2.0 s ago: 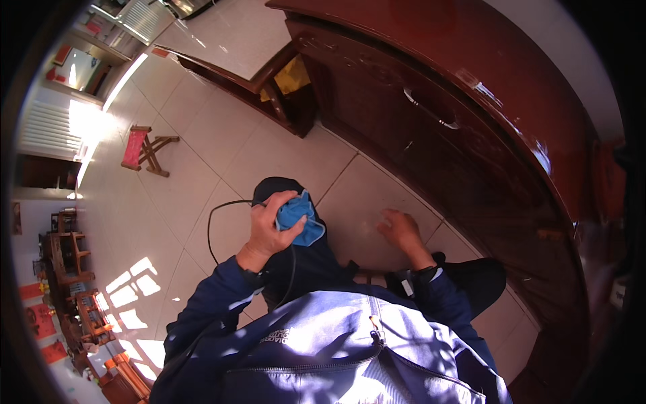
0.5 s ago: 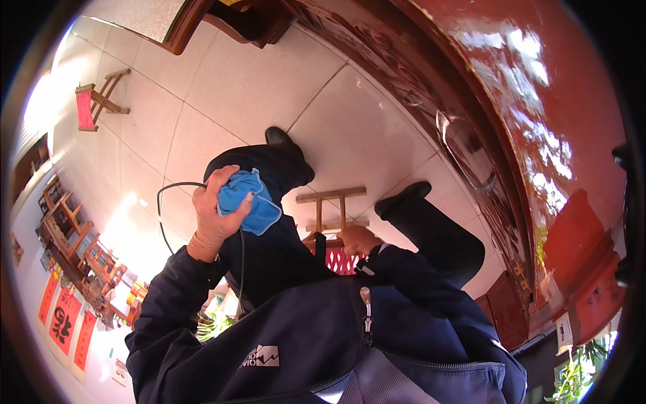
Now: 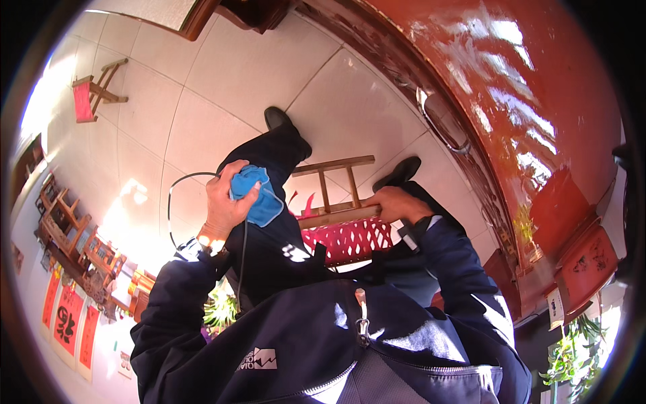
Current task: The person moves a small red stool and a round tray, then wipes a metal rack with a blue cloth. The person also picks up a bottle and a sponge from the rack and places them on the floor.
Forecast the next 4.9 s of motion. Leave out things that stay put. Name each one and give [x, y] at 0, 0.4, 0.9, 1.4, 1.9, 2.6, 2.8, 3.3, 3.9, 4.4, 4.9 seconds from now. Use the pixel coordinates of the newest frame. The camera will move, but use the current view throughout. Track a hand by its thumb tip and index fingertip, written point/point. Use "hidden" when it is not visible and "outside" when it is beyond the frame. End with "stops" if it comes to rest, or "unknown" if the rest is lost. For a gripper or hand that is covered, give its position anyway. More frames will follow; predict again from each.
blue cloth: [256, 195] [256, 206] [259, 212] [257, 212] [262, 215] [225, 254] [232, 262] [237, 311] [189, 307] [156, 301] [141, 284]
small red woven folding stool: [343, 224] [352, 232] [335, 249] [333, 258] [332, 242] [347, 167] [346, 165] [327, 173] [180, 201] [41, 199] [28, 164]
left hand: [257, 184]/[247, 163] [255, 193]/[246, 175] [259, 197]/[248, 180] [257, 197]/[247, 180] [260, 203]/[253, 185] [197, 257]/[200, 242] [215, 261]/[218, 246] [223, 307]/[236, 298] [179, 305]/[180, 299] [152, 303]/[153, 296] [129, 281]/[129, 278]
right hand: [380, 217]/[368, 209] [403, 221]/[390, 213] [361, 268]/[357, 264] [359, 268]/[350, 261] [368, 222]/[359, 217] [389, 173]/[387, 161] [383, 175]/[386, 164] [381, 180]/[378, 168] [214, 193]/[207, 169] [36, 190]/[35, 176] unknown

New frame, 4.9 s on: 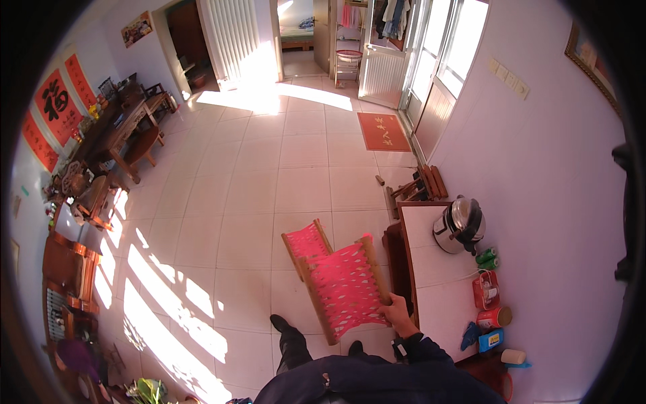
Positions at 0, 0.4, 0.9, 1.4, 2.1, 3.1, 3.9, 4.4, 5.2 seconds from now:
blue cloth: [240, 401] [177, 324] [167, 249] [173, 216] [204, 150] [253, 95] [280, 71] hidden hidden
small red woven folding stool: [345, 288] [346, 243] [316, 196] [320, 168] [335, 166] [351, 120] [334, 72] [332, 78] [329, 94]
left hand: [218, 381]/[223, 381] [171, 315]/[175, 315] [160, 240]/[165, 240] [170, 207]/[174, 208] [201, 144]/[202, 145] [251, 92]/[253, 94] [279, 71]/[280, 72] [287, 68]/[284, 71] [290, 76]/[286, 78]
right hand: [378, 308]/[378, 300] [369, 277]/[372, 271] [333, 226]/[334, 223] [332, 196]/[336, 194] [340, 190]/[342, 192] [359, 136]/[359, 138] [342, 77]/[346, 80] [339, 81]/[341, 84] [338, 100]/[339, 101]

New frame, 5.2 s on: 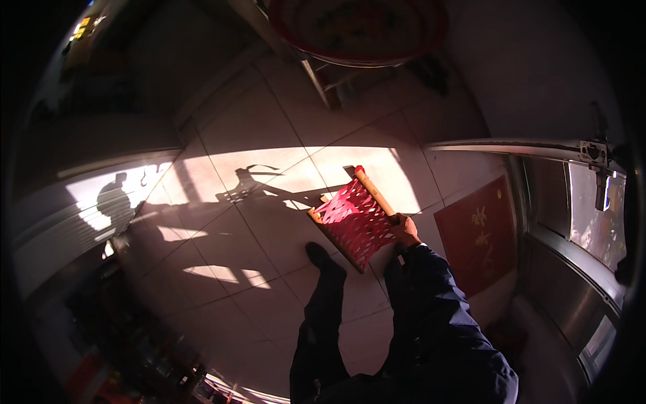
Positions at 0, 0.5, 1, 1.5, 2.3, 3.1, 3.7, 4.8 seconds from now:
blue cloth: hidden hidden [254, 396] [221, 363] hidden [252, 346] [249, 344] [255, 326]
round red floral basin: [358, 22] [358, 22] [358, 22] [358, 22] [353, 11] [353, 8] [357, 3] [210, 170]
metal and glass door: [555, 151] [558, 137] [559, 199] [564, 232] [596, 231] stops
left hand: [288, 382]/[286, 382] [275, 381]/[273, 379] [259, 387]/[257, 384] [220, 365]/[220, 361] [285, 359]/[283, 361] [243, 350]/[248, 351] [246, 355]/[245, 350] [251, 339]/[253, 336]
right hand: [389, 227]/[390, 220] [467, 142]/[469, 135] [480, 199]/[482, 189] [497, 236]/[496, 237] [393, 46]/[395, 58] [402, 56]/[403, 59] [420, 60]/[421, 59] [294, 184]/[287, 179]

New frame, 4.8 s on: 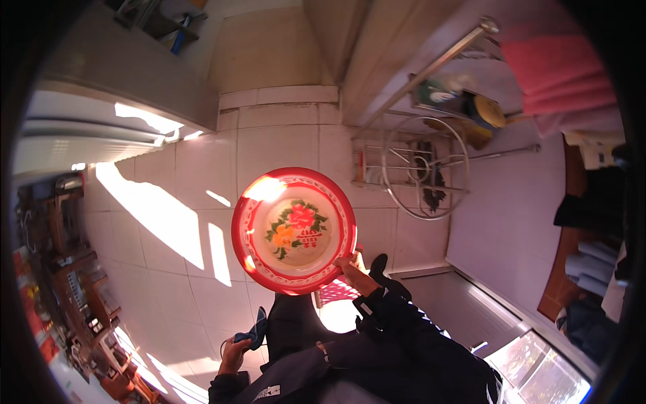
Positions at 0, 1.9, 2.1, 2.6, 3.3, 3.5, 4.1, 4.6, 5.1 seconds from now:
blue cloth: [253, 331] [271, 286] [275, 285] [279, 268] [285, 255] [283, 249] [286, 216] [315, 221] [387, 230]
small red woven folding stool: [337, 295] [337, 295] [337, 295] [335, 281] [332, 279] [334, 282] [347, 253] hidden hidden
round red floral basin: [294, 231] [275, 166] stops
left hand: [248, 340]/[248, 338] [280, 300]/[274, 297] [283, 300]/[276, 296] [288, 282]/[279, 279] [291, 269]/[285, 267] [289, 262]/[283, 259] [291, 222]/[288, 220] [318, 224]/[317, 217] [290, 249]/[291, 236]
right hand: [334, 260]/[330, 254] [293, 202]/[299, 198] [303, 241]/[307, 230] [331, 281]/[326, 268] [332, 273]/[339, 275] [324, 277]/[331, 277] [324, 212]/[325, 204] [317, 232]/[311, 212] [388, 229]/[392, 213]

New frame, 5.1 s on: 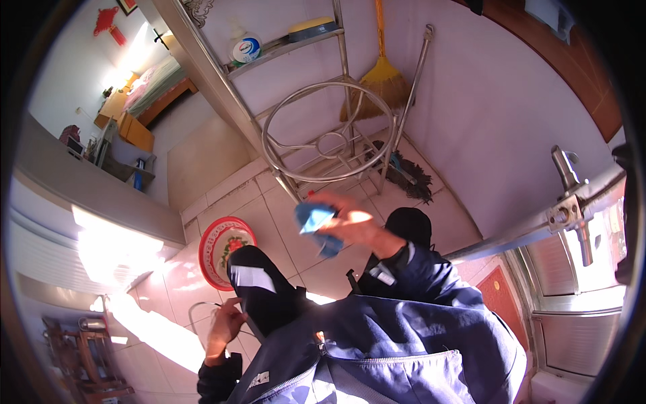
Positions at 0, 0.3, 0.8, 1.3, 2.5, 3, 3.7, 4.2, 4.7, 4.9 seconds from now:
blue cloth: [319, 227] [401, 146] [383, 133] [385, 143] [406, 137] [394, 170] [401, 130] [401, 146] [399, 140] [391, 158]
left hand: [245, 317]/[241, 300] [251, 320]/[245, 306] [274, 193]/[263, 180] [279, 160]/[273, 144] [276, 161]/[271, 148] [274, 164]/[268, 148] [274, 163]/[271, 152] [274, 164]/[274, 155] stops
right hand: [318, 225]/[308, 202] [401, 138]/[405, 122] [383, 130]/[386, 120] [386, 134]/[389, 124] [405, 135]/[411, 124] [389, 169]/[398, 162] [397, 133]/[406, 118] [390, 146]/[405, 141] [387, 139]/[403, 136] [384, 160]/[397, 156]

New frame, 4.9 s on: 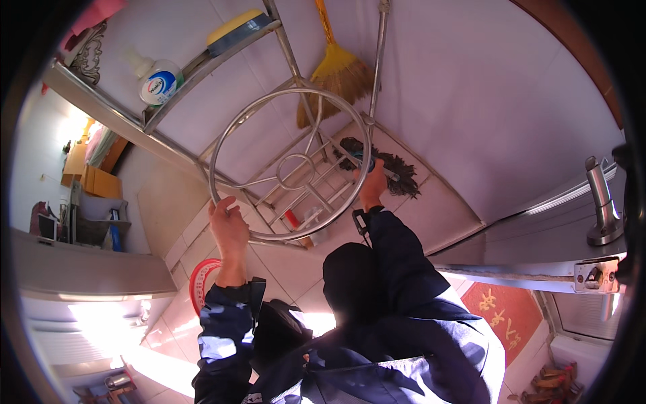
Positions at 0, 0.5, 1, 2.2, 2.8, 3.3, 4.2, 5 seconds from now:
blue cloth: [365, 162] [384, 130] [390, 107] [242, 133] [231, 160] [244, 216] [276, 238] [265, 217]
left hand: [234, 210]/[235, 200] [235, 206]/[235, 196] [238, 205]/[237, 191] [253, 211]/[223, 194] [241, 212]/[227, 196] [222, 212]/[234, 190] [241, 201]/[239, 188] [241, 197]/[245, 189]
right hand: [357, 166]/[371, 158] [376, 124]/[378, 121] [384, 88]/[380, 93] [247, 139]/[234, 129] [230, 163]/[219, 152] [255, 220]/[234, 207] [298, 236]/[272, 233] [267, 225]/[267, 210]

